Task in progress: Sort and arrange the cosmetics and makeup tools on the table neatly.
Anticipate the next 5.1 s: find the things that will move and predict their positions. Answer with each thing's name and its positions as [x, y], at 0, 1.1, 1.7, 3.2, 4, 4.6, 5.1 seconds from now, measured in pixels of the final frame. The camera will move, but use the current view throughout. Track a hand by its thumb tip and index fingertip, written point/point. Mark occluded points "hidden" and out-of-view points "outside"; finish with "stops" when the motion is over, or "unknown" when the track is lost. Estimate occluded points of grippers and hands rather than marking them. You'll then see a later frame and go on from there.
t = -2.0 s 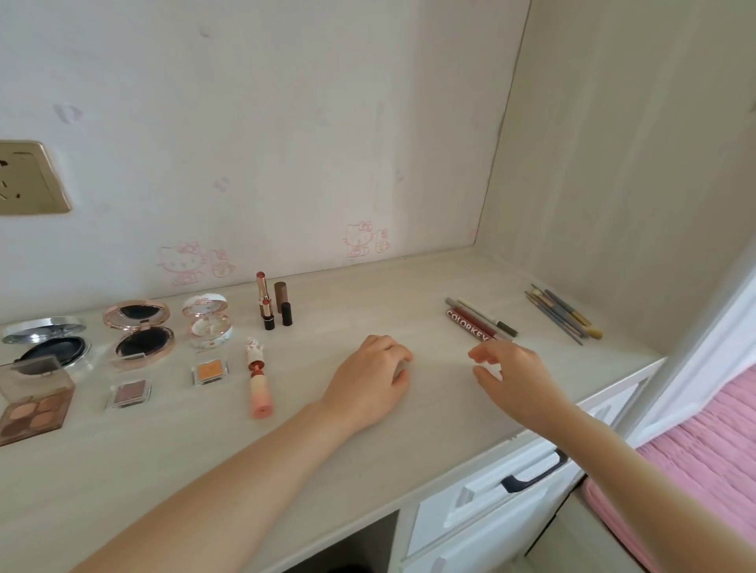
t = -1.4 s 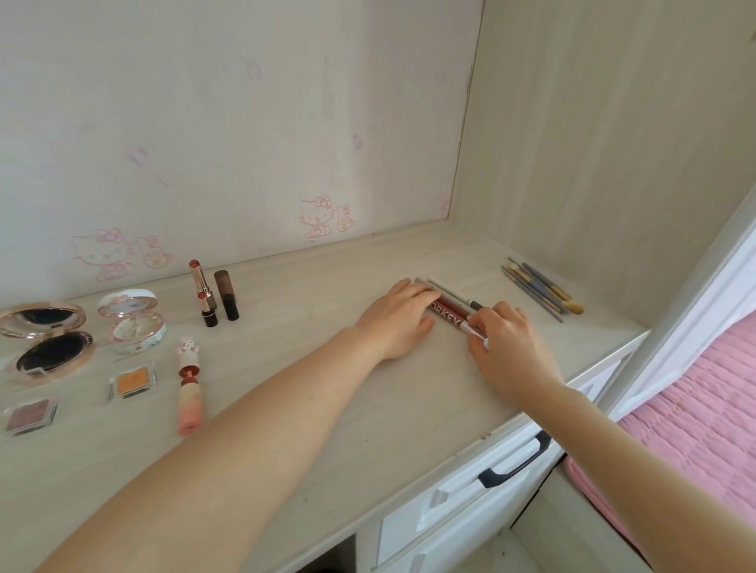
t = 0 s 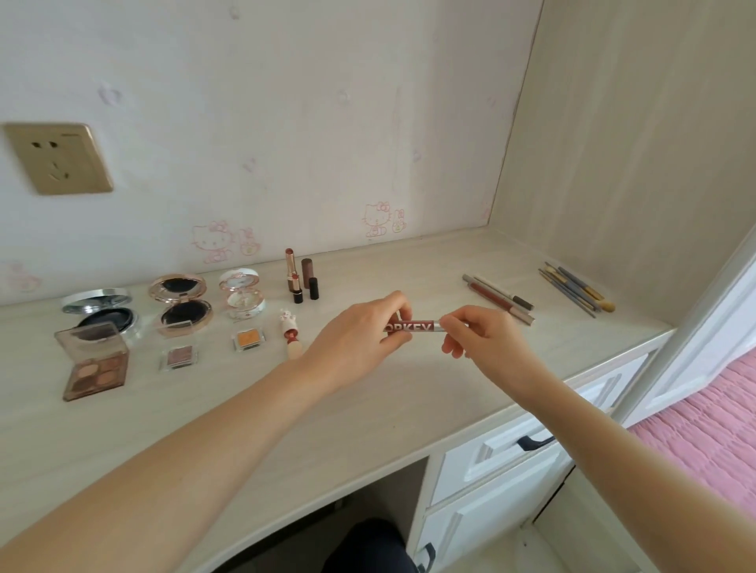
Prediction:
red Colorkey lip gloss with silver cap: [416, 326] [199, 389] [203, 397] [208, 391] [215, 390] [218, 385] [243, 379]
left hand: [413, 330]/[408, 321] [202, 403]/[194, 389] [194, 408]/[186, 397] [189, 407]/[186, 394] [190, 407]/[189, 397] [190, 404]/[187, 392] [202, 416]/[212, 396]
right hand: [445, 318]/[438, 333] [216, 379]/[220, 374] [244, 366]/[241, 369] [235, 382]/[241, 358] [241, 373]/[245, 357] [260, 370]/[240, 362] [299, 351]/[281, 334]

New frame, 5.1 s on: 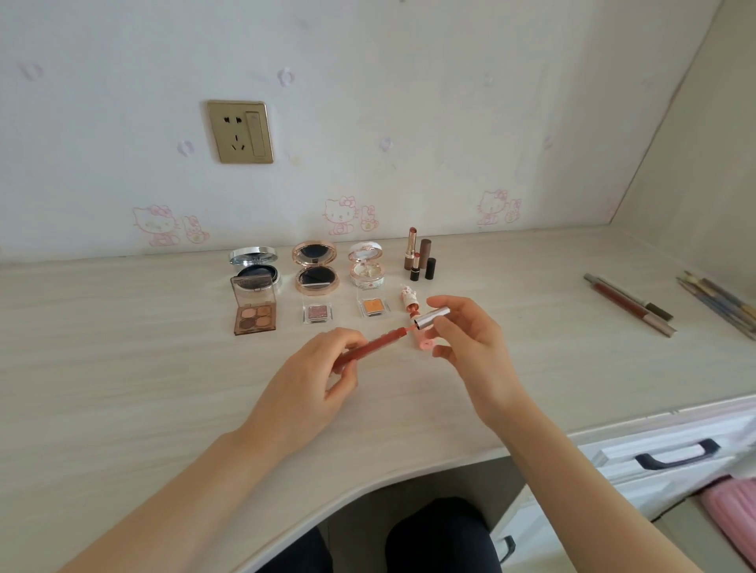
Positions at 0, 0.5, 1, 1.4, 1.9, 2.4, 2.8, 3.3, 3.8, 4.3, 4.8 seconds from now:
red Colorkey lip gloss with silver cap: [383, 340] [461, 332] [468, 328] [443, 319] [435, 322] stops
brown lip gloss with rose-gold cap: [632, 308] [632, 308] [632, 308] [632, 308] [632, 308] [632, 308] [632, 308] [632, 308] [641, 309] [628, 315] [616, 317]
left hand: [357, 365]/[369, 349] [461, 378]/[471, 347] [483, 379]/[481, 342] [475, 374]/[462, 352] [474, 368]/[461, 358] [473, 372]/[463, 356] [479, 363]/[470, 351] [529, 324]/[537, 323] [604, 299]/[622, 279] [609, 300]/[628, 292] [594, 307]/[599, 305]
right hand: [439, 323]/[425, 304] [491, 283]/[481, 267] [479, 274]/[467, 260] [434, 277]/[433, 275] [425, 284]/[419, 282] [426, 288]/[420, 284] [467, 292]/[458, 287] [606, 326]/[594, 313] [664, 326]/[658, 315] [654, 320]/[658, 308] [640, 322]/[643, 322]

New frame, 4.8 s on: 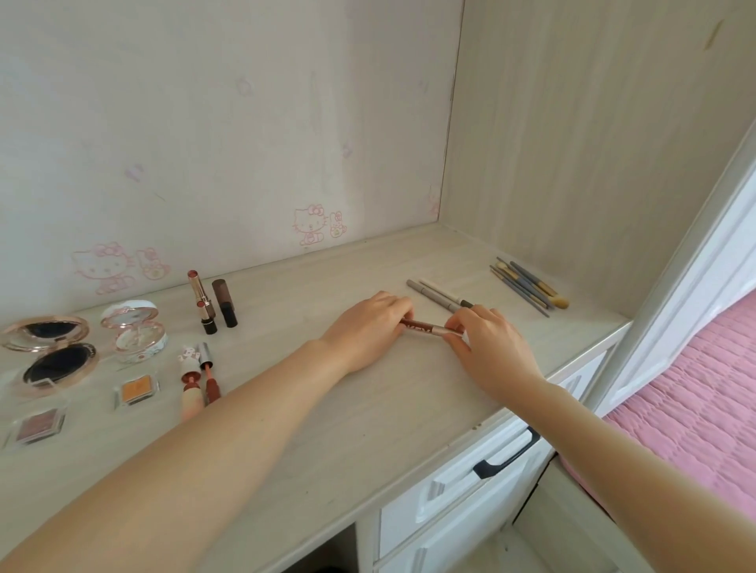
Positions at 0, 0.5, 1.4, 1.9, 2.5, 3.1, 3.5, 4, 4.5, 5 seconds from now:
brown lip gloss with rose-gold cap: [425, 327] [346, 335] [24, 482] [21, 500] [19, 496] [28, 492] [28, 489] [23, 490] [24, 490] [29, 494]
left hand: [403, 321]/[409, 317] [324, 342]/[337, 319] [31, 496]/[20, 490] [4, 514]/[22, 499] outside/[20, 491] [8, 509]/[24, 488] stops
right hand: [443, 329]/[449, 327] [381, 325]/[378, 320] [84, 434]/[87, 475] [77, 454]/[74, 500] [81, 452]/[71, 486] [105, 465]/[76, 463] [118, 461]/[86, 460] [89, 470]/[87, 448] [97, 455]/[93, 451] [105, 463]/[85, 449]

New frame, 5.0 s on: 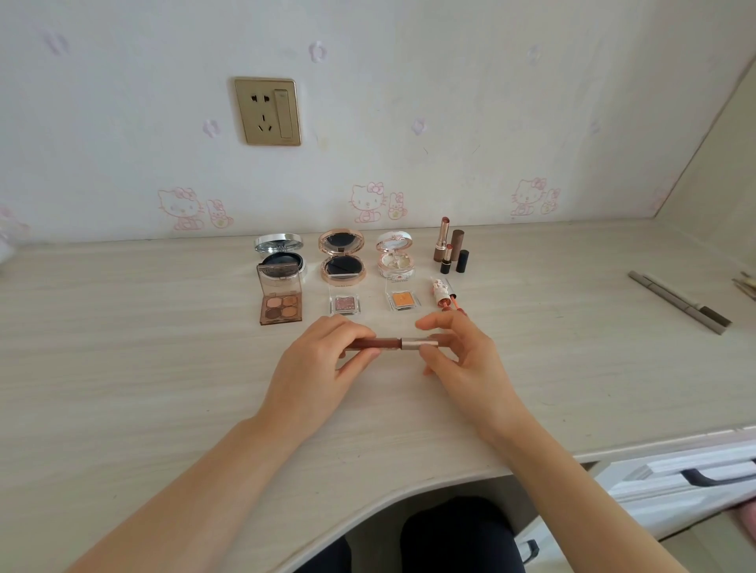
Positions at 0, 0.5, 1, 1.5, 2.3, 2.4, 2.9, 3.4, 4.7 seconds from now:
brown lip gloss with rose-gold cap: [390, 344] [392, 331] [427, 326] [505, 327] [490, 315] [484, 314] stops
left hand: [378, 350]/[376, 339] [369, 340]/[377, 326] [389, 351]/[413, 328] [508, 372]/[516, 357] [533, 372]/[529, 363] [526, 367]/[522, 358] [522, 365]/[516, 354] [525, 367]/[520, 346] [651, 293]/[666, 269]
right hand: [421, 342]/[416, 328] [435, 334]/[423, 321] [505, 303]/[497, 287] [539, 267]/[530, 260] [473, 264]/[471, 266] [466, 264]/[465, 266] [455, 277]/[453, 280] [482, 275]/[475, 273] [715, 316]/[706, 307]

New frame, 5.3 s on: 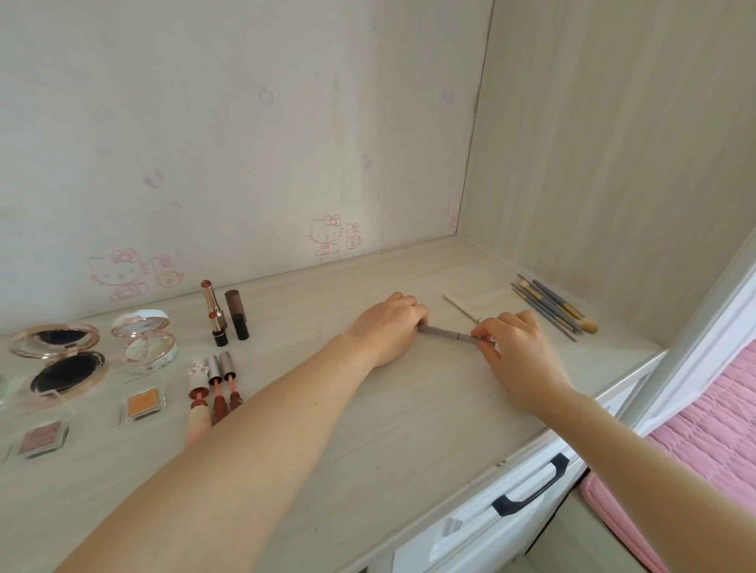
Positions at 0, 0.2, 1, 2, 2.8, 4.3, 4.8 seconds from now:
gray eyebrow pencil: [448, 334] [435, 341] [245, 399] [5, 447] outside [8, 480] [163, 477]
small gray pencil cap: hidden hidden hidden hidden hidden [89, 476] [199, 429]
left hand: [412, 319]/[422, 324] [395, 329]/[406, 332] [182, 390]/[187, 385] outside [22, 531]/[25, 535] outside [159, 454]/[150, 423]
right hand: [479, 337]/[475, 330] [469, 344]/[464, 337] [310, 425]/[289, 419] [57, 476]/[59, 458] [80, 512]/[83, 502] [100, 484]/[99, 461] [208, 427]/[213, 434]

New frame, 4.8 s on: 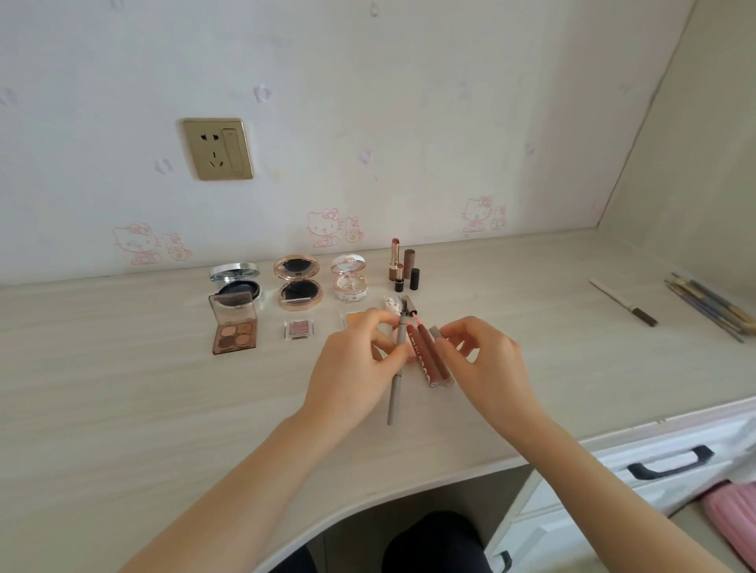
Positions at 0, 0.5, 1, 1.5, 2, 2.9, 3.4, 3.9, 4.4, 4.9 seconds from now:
gray eyebrow pencil: [397, 364] [468, 358] [465, 363] [450, 360] [455, 354] [433, 348] [427, 319] stops
small gray pencil cap: [436, 333] [491, 332] [494, 335] [492, 345] [478, 337] [455, 330] [442, 326] hidden hidden hidden
thin white eyeliner with dark cap: [624, 304] [624, 304] [624, 304] [624, 304] [624, 304] [624, 304] [624, 304] [624, 304] [628, 306] [607, 309]
left hand: [409, 344]/[406, 322] [488, 325]/[487, 305] [482, 325]/[474, 328] [485, 387]/[483, 355] [481, 370]/[482, 346] [459, 346]/[456, 334] [525, 323]/[535, 322] [588, 298]/[592, 283] [596, 298]/[606, 287] [573, 299]/[581, 301]
right hand: [437, 335]/[438, 341] [494, 331]/[491, 324] [497, 336]/[503, 344] [507, 353]/[490, 338] [490, 343]/[479, 337] [467, 336]/[456, 331] [580, 335]/[569, 328] [648, 317]/[655, 299] [651, 315]/[648, 315] [638, 320]/[632, 316]

